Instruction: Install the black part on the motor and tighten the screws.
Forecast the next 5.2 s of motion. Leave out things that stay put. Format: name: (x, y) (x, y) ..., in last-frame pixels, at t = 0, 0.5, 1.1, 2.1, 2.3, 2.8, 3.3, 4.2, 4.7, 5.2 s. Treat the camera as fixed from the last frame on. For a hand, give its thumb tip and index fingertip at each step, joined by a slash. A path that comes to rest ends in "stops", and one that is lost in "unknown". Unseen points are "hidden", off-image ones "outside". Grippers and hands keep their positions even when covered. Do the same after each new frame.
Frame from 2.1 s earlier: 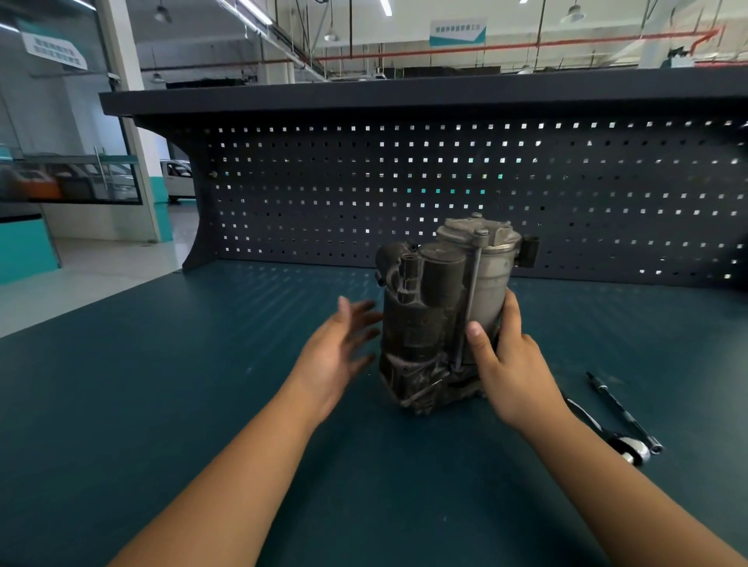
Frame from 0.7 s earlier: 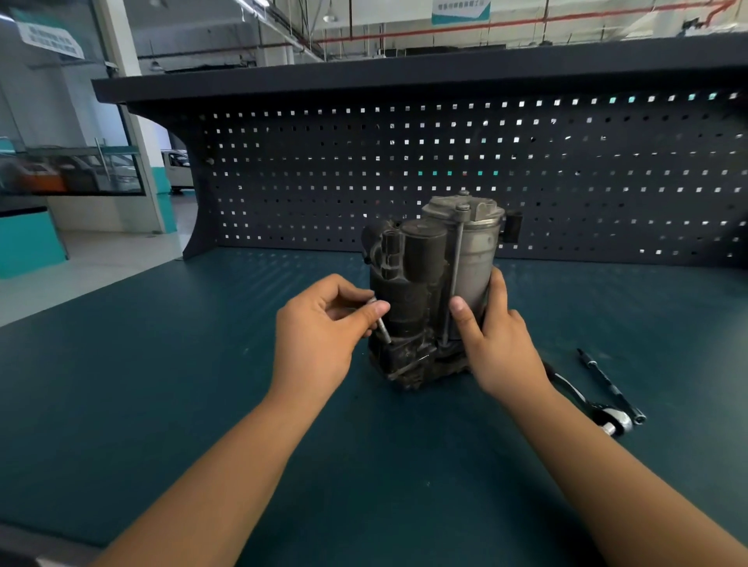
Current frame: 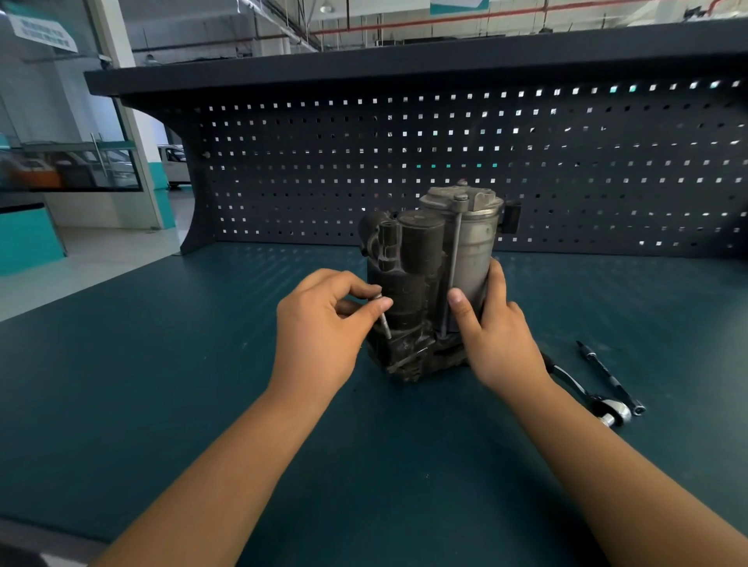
short silver bit socket: (607, 421) (607, 421) (607, 421) (607, 421) (607, 421) (607, 421) (607, 421) hidden hidden (573, 417)
left hand: (385, 300)/(383, 297) (398, 311)/(397, 301) (406, 326)/(387, 330) (407, 323)/(391, 320) (397, 323)/(384, 307) (382, 322)/(385, 314) (409, 321)/(412, 297) (411, 327)/(437, 278) (387, 306)/(431, 278) (371, 272)/(427, 274)
right hand: (454, 292)/(484, 249) (454, 292)/(484, 249) (454, 292)/(484, 251) (454, 292)/(481, 250) (453, 292)/(483, 250) (453, 290)/(483, 251) (451, 290)/(484, 252) (492, 278)/(491, 264) (576, 363)/(527, 355) (543, 347)/(507, 337)

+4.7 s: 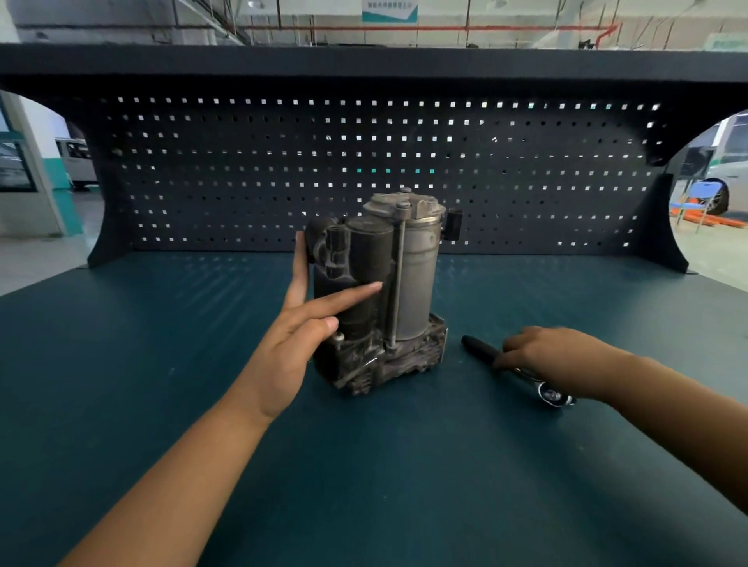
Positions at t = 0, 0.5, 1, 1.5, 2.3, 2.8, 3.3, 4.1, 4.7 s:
black and grey compressor motor assembly: (378, 292) (377, 292) (376, 291) (377, 293) (372, 293) (377, 293) (377, 293) (372, 301) (374, 312)
ratchet wrench with black handle: (515, 371) (502, 370) (492, 340) (435, 311) (468, 340) (495, 435) (421, 414) (490, 438) (490, 438)
short silver bit socket: hidden (517, 414) (415, 364) (329, 318) (373, 345) (426, 400) (425, 398) (419, 400) (419, 400)
left hand: (334, 321)/(380, 288) (316, 286)/(375, 284) (304, 282)/(373, 284) (305, 291)/(324, 252) (319, 292)/(377, 284) (343, 315)/(378, 297) (343, 312)/(357, 294) (315, 335)/(326, 338) (341, 361)/(298, 352)
right hand: (516, 360)/(472, 355) (485, 346)/(452, 339) (509, 339)/(509, 340) (479, 316)/(496, 343) (495, 346)/(519, 374) (492, 442)/(529, 450) (410, 405)/(435, 371) (377, 280)/(425, 167) (377, 318)/(425, 198)

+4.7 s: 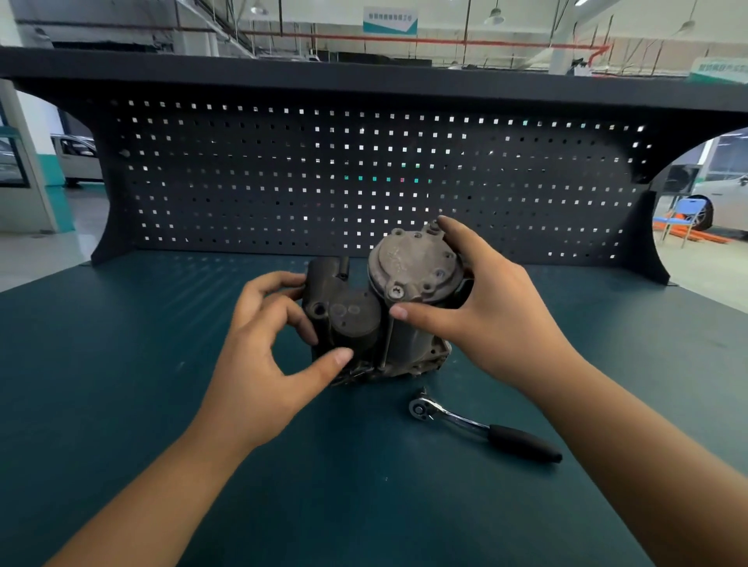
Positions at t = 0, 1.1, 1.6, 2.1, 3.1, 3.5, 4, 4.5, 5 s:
black and grey compressor motor assembly: (381, 311) (352, 344) (350, 355) (359, 359) (350, 357) stops
ratchet wrench with black handle: (483, 429) (483, 429) (483, 429) (433, 397) (635, 377) (559, 370) (615, 373) (618, 371) (618, 381)
long socket extension bar: (538, 373) (538, 373) (538, 373) (538, 373) (538, 373) (538, 373) (568, 318) (568, 317) (528, 338)
short silver bit socket: (422, 393) hidden hidden hidden (505, 333) (492, 358) (545, 376) (547, 379) hidden
left hand: (354, 353)/(315, 344) (321, 405)/(336, 323) (308, 411)/(333, 332) (322, 422)/(334, 336) (496, 337)/(495, 356) (492, 349)/(486, 349) (540, 370)/(528, 352) (544, 358)/(525, 319) (507, 346)/(500, 346)
right hand: (389, 314)/(431, 209) (335, 404)/(364, 302) (325, 399)/(349, 331) (406, 400)/(444, 409) (590, 307)/(588, 333) (524, 379)/(560, 385) (555, 330)/(572, 350) (555, 327)/(571, 345) (579, 303)/(583, 346)

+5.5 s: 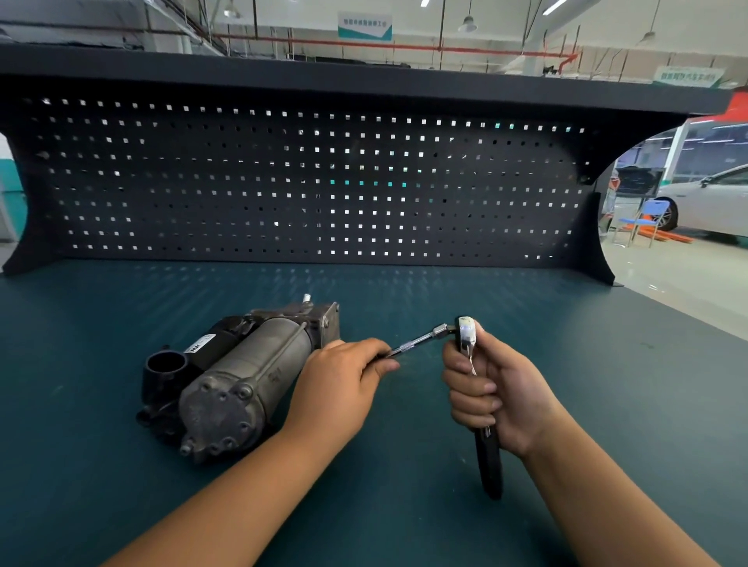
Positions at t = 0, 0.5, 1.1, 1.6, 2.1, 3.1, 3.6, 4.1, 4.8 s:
black and grey compressor motor assembly: (237, 374) (237, 374) (237, 374) (237, 374) (237, 374) (237, 374) (237, 374) (267, 389) (252, 379)
ratchet wrench with black handle: (482, 407) (479, 412) (478, 410) (473, 418) (464, 423) (376, 438) (349, 409) stops
long socket extension bar: (403, 347) (398, 349) (392, 348) (392, 355) (395, 353) (405, 374) (424, 367) stops
left hand: (396, 356)/(391, 357) (385, 357)/(379, 356) (386, 357)/(380, 355) (384, 365)/(377, 364) (390, 359)/(375, 364) (125, 347)/(137, 352) (155, 409)/(147, 449) unknown
right hand: (462, 321)/(466, 367) (455, 324)/(462, 372) (456, 326)/(464, 370) (448, 333)/(460, 380) (448, 332)/(458, 379) (380, 403)/(380, 417) (369, 365)/(384, 359) (234, 298)/(260, 282) (222, 304)/(267, 315)

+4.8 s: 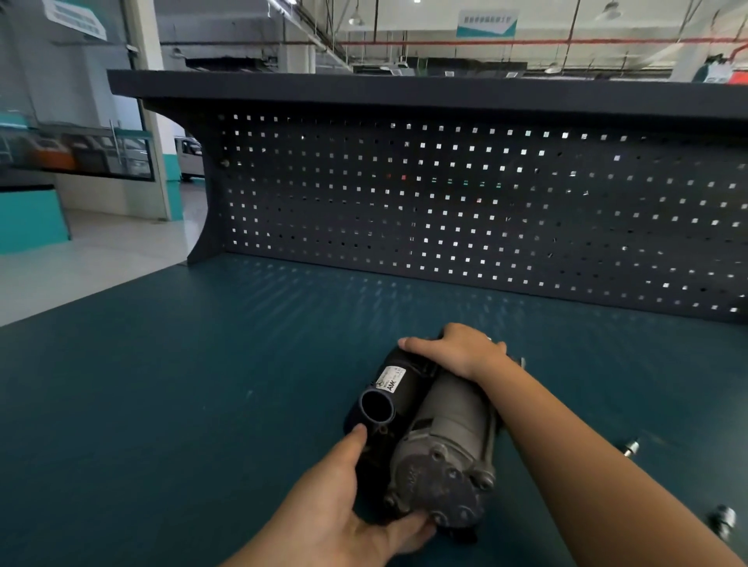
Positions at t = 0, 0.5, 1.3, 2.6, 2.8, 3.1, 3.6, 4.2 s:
black and grey compressor motor assembly: (430, 430) (466, 422) (539, 462) (618, 505) (625, 500) (624, 491) (603, 478) (586, 469)
left hand: (379, 417)/(408, 443) (419, 414)/(403, 369) outside/(490, 433) (551, 518)/(610, 502) (587, 529)/(666, 534) (602, 525)/(660, 513) (569, 386)/(542, 321) (558, 409)/(519, 323)
right hand: (397, 338)/(436, 354) (491, 315)/(494, 324) (591, 350)/(529, 354) outside/(621, 484) outside/(629, 480) outside/(709, 459) (636, 566)/(707, 466) outside/(657, 400)

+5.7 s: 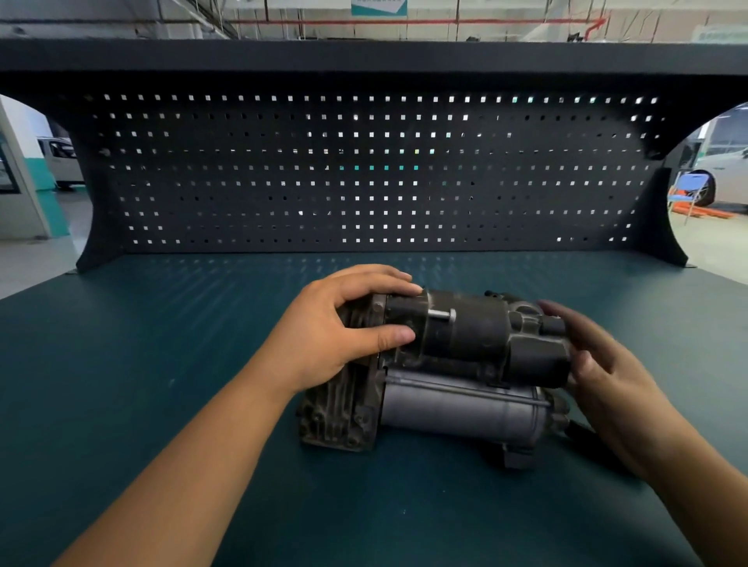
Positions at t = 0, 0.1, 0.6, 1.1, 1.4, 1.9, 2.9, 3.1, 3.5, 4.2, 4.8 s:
black and grey compressor motor assembly: (430, 369) (429, 370) (417, 373) (416, 374) (416, 375) (416, 375) (416, 375) (417, 375) (431, 376) (437, 377) (436, 382)
ratchet wrench with black handle: (575, 431) (575, 431) hidden hidden hidden hidden hidden hidden (578, 433) outside outside
long socket extension bar: hidden hidden hidden hidden hidden hidden hidden hidden hidden (612, 211) (571, 311)
right hand: (557, 360)/(531, 304) (554, 317)/(571, 285) (437, 327)/(446, 307) (438, 323)/(439, 302) (445, 308)/(441, 287) (444, 311)/(451, 305) (442, 309)/(447, 304) (446, 307)/(448, 288) (561, 452)/(588, 434) outside (709, 433)/(741, 497)

